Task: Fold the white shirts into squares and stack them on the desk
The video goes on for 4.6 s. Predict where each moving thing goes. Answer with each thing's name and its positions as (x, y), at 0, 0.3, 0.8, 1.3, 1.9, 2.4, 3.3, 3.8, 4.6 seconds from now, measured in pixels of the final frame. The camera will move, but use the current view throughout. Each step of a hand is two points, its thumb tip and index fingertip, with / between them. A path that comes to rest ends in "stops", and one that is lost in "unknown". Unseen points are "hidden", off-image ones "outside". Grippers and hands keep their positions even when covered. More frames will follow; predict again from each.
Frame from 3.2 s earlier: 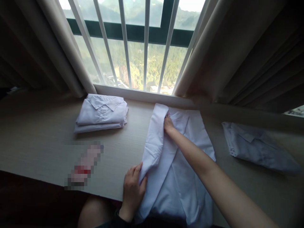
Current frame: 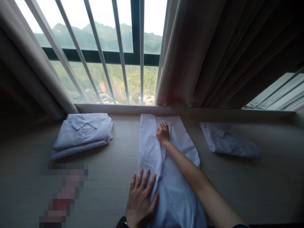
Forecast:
white shirt: (170, 172) (170, 171) (169, 166) (169, 164) (170, 165) (170, 165) (170, 173) (172, 179) (174, 183)
left hand: (154, 192)/(157, 174) (153, 191)/(157, 174) (153, 189)/(157, 172) (153, 189)/(157, 172) (153, 190)/(157, 171) (153, 191)/(157, 172) (153, 192)/(156, 174) (157, 194)/(157, 177) (162, 216)/(155, 192)
right hand: (157, 128)/(157, 123) (170, 123)/(170, 120) (164, 119)/(165, 117) (157, 119)/(157, 116) (152, 123)/(153, 123) (155, 119)/(156, 117) (150, 132)/(152, 126) outside/(211, 216) (198, 216)/(201, 215)

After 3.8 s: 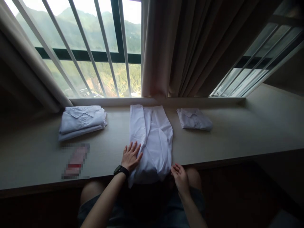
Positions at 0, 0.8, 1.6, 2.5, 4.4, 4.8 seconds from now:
left hand: (141, 153)/(141, 144) (144, 163)/(140, 153) (146, 160)/(144, 149) (157, 151)/(156, 143) (154, 151)/(150, 141) (154, 151)/(150, 141)
right hand: (173, 165)/(175, 162) (166, 161)/(169, 162) (165, 168)/(169, 170) (170, 160)/(169, 163) (166, 137)/(165, 131) (162, 133)/(161, 127)

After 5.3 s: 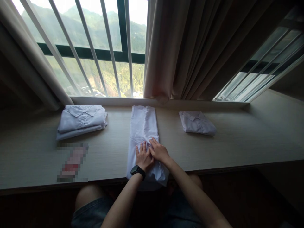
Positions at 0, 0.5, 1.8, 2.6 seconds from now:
left hand: (154, 155)/(150, 145) (152, 154)/(148, 144) (153, 154)/(153, 145) (144, 151)/(146, 143)
right hand: (150, 148)/(149, 140) (165, 165)/(162, 159) (166, 187)/(169, 191) (155, 149)/(151, 141)

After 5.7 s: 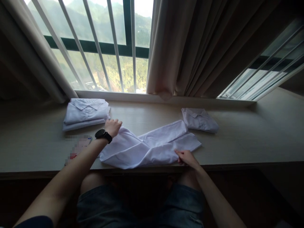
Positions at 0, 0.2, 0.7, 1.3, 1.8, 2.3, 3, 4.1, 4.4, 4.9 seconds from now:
white shirt: (148, 148) (147, 147) (148, 147) (155, 147) (155, 148) (157, 147) (157, 148) (155, 146) (155, 147) (151, 146)
left hand: (119, 126)/(121, 126) (129, 139)/(132, 132) (126, 147)/(126, 139) (141, 140)/(143, 132) (139, 134)/(138, 132) (142, 160)/(140, 156) (128, 162)/(129, 161) (139, 149)/(136, 149) (141, 149)/(139, 150) (134, 147)/(133, 148)
right hand: (174, 149)/(178, 156) (180, 135)/(179, 131) (171, 137)/(171, 131) (183, 147)/(180, 140) (182, 149)/(179, 143) (186, 150)/(185, 148) (192, 154)/(192, 155) (185, 149)/(185, 146) (161, 145)/(161, 142) (155, 140)/(155, 142)

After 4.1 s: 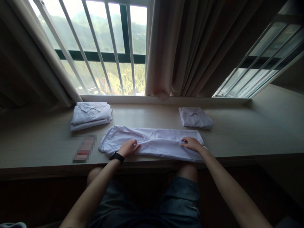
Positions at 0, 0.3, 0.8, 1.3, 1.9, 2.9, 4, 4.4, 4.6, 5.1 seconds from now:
left hand: (138, 145)/(136, 145) (141, 144)/(139, 146) (134, 144)/(133, 144) (140, 139)/(144, 135) (146, 134)/(148, 133) (148, 143)/(145, 140) (139, 141)/(136, 142) (136, 142)/(137, 138) (136, 145)/(138, 139) (130, 145)/(131, 138)
right hand: (181, 145)/(181, 142) (159, 141)/(159, 138) (153, 137)/(153, 139) (177, 141)/(178, 139) (193, 140)/(190, 139) (185, 146)/(186, 144) (195, 143)/(196, 141) (195, 143)/(194, 136) (177, 144)/(176, 137) (180, 145)/(182, 139)

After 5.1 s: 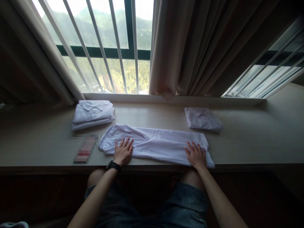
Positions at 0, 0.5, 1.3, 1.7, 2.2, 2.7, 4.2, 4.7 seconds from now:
white shirt: (155, 145) (156, 145) (154, 145) (152, 144) (152, 145) (153, 144) (136, 143) (136, 143)
left hand: (132, 147)/(133, 140) (128, 130)/(130, 122) (149, 137)/(151, 130) (157, 145)/(159, 139) stops
right hand: (186, 149)/(188, 142) (189, 150)/(191, 143) (189, 150)/(191, 143) (191, 149)/(194, 143) (203, 141)/(204, 146) (201, 141)/(201, 145) (148, 142)/(149, 136) (155, 151)/(154, 140)

